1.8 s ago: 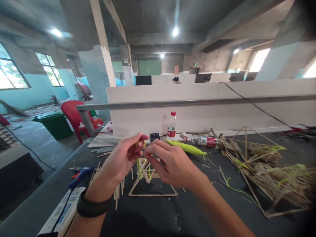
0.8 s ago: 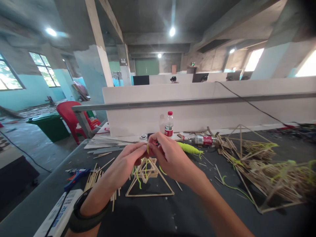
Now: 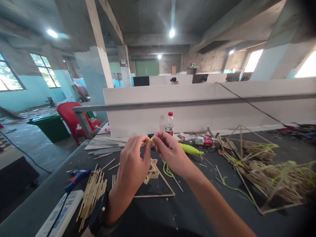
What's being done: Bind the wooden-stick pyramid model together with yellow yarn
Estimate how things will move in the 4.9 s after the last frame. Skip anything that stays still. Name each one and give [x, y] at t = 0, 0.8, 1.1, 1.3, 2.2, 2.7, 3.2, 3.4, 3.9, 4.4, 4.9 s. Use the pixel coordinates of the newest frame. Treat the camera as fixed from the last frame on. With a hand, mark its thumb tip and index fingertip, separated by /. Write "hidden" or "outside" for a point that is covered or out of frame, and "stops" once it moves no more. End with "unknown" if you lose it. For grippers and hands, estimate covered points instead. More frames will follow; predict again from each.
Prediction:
length of yellow yarn: [152, 141] [150, 142] [149, 143] [148, 143] [153, 139] [148, 139] [149, 139] [150, 140] [149, 145] [149, 147] [151, 146]
left hand: [150, 144]/[152, 142] [151, 144]/[154, 142] [153, 146]/[151, 143] [153, 145]/[149, 142] [150, 147]/[155, 139] [146, 142]/[148, 140] [147, 144]/[149, 141] [148, 145]/[150, 141] [148, 145]/[152, 144] [146, 147]/[149, 147] [149, 150]/[150, 151]
right hand: [154, 137]/[154, 142] [155, 137]/[155, 142] [154, 139]/[154, 143] [153, 140]/[152, 144] [154, 137]/[154, 142] [150, 142]/[148, 144] [150, 144]/[150, 144] [152, 143]/[152, 144] [153, 145]/[153, 146] [151, 152]/[144, 145] [156, 141]/[157, 143]

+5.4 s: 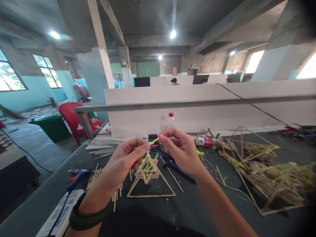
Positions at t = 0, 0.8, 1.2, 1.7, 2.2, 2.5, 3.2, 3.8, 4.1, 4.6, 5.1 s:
length of yellow yarn: [153, 142] [150, 150] [149, 140] [150, 146] [152, 146] [151, 147] [149, 151] [149, 151] [150, 152] [152, 148] [148, 144]
left hand: [149, 145]/[147, 152] [152, 151]/[159, 163] [143, 138]/[149, 152] [147, 142]/[147, 156] [150, 142]/[149, 155] [149, 143]/[146, 158] [148, 138]/[150, 146] [151, 141]/[148, 154] [151, 144]/[149, 158] [153, 147]/[152, 156] [150, 147]/[150, 147]
right hand: [161, 138]/[161, 140] [157, 147]/[156, 147] [157, 142]/[158, 143] [155, 146]/[157, 149] [152, 152]/[155, 155] [155, 145]/[167, 155] [155, 150]/[157, 157] [156, 152]/[156, 156] [156, 150]/[153, 151] [154, 146]/[156, 152] [154, 140]/[155, 150]

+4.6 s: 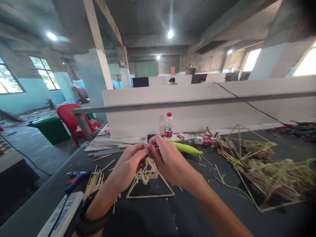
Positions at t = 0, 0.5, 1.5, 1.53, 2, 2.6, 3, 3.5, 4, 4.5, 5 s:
length of yellow yarn: [149, 149] [144, 145] [144, 139] [144, 139] [143, 140] [146, 140] [149, 138] [154, 145] [146, 149] [141, 150] [131, 153]
left hand: [149, 147]/[149, 157] [147, 148]/[146, 147] [145, 142]/[143, 142] [145, 142]/[143, 142] [141, 140]/[139, 145] [143, 141]/[141, 146] [143, 141]/[142, 146] [148, 143]/[149, 148] [140, 143]/[132, 158] [133, 141]/[120, 157] [120, 137]/[107, 159]
right hand: [151, 147]/[153, 152] [150, 141]/[151, 151] [148, 143]/[147, 144] [148, 143]/[147, 144] [148, 143]/[145, 142] [149, 144]/[147, 142] [158, 133]/[158, 136] [146, 149]/[143, 146] [151, 149]/[153, 151] [152, 156]/[154, 156] [147, 159]/[154, 166]

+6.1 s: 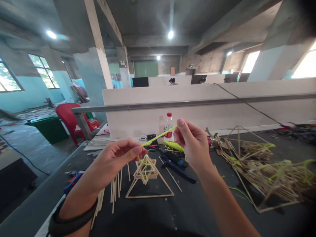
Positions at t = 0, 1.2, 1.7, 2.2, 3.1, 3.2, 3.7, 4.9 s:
length of yellow yarn: [157, 137] [154, 147] [149, 146] [144, 155] [156, 139] [156, 139] [148, 147] [127, 143]
left hand: [142, 150]/[144, 154] [161, 159]/[164, 155] [152, 151]/[151, 150] [148, 149]/[148, 152] [133, 136]/[133, 140] [132, 135]/[131, 138] [112, 136]/[112, 133] [74, 125]/[69, 120]
right hand: [180, 121]/[176, 136] [150, 146]/[149, 150] [154, 147]/[150, 143] [147, 160]/[151, 160] [172, 138]/[173, 139] [174, 136]/[174, 138] [164, 144]/[174, 159] [157, 143]/[156, 156]

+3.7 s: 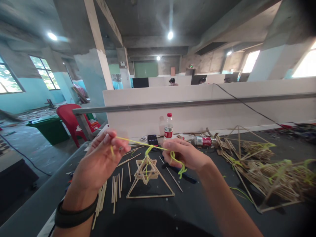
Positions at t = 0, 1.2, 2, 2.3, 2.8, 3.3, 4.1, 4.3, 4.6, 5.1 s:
length of yellow yarn: [149, 147] [128, 143] [133, 135] [96, 150] [166, 161] [163, 160] [144, 151] [146, 149] [148, 145] [150, 144]
left hand: [114, 137]/[114, 134] [77, 125]/[72, 121] [77, 124]/[76, 121] [94, 130]/[91, 129] [172, 161]/[174, 166] [168, 161]/[171, 164] [145, 149]/[151, 147] [146, 149]/[150, 147] [146, 148]/[151, 146] [136, 140]/[138, 138]
right hand: [164, 144]/[174, 159] [157, 143]/[157, 156] [167, 133]/[168, 139] [186, 119]/[186, 128] [194, 120]/[190, 136] [176, 129]/[172, 144] [152, 154]/[149, 151] [151, 153]/[149, 148] [153, 147]/[154, 149] [171, 128]/[172, 133]

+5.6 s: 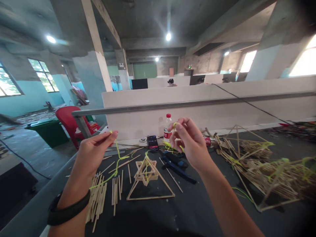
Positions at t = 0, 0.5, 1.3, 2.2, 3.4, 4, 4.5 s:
length of yellow yarn: [118, 155] [140, 166] [151, 160] [153, 150] [159, 170] [158, 171] [158, 169]
left hand: [117, 136]/[115, 132] [133, 144]/[134, 144] [146, 153]/[148, 148] [149, 152]/[152, 149] [156, 157]/[157, 163] [156, 160]/[156, 166] [156, 159]/[156, 162]
right hand: [177, 124]/[178, 129] [149, 163]/[147, 163] [152, 156]/[148, 156] [152, 157]/[151, 161] [159, 161]/[155, 157] [158, 158]/[158, 156] [157, 159]/[152, 157]

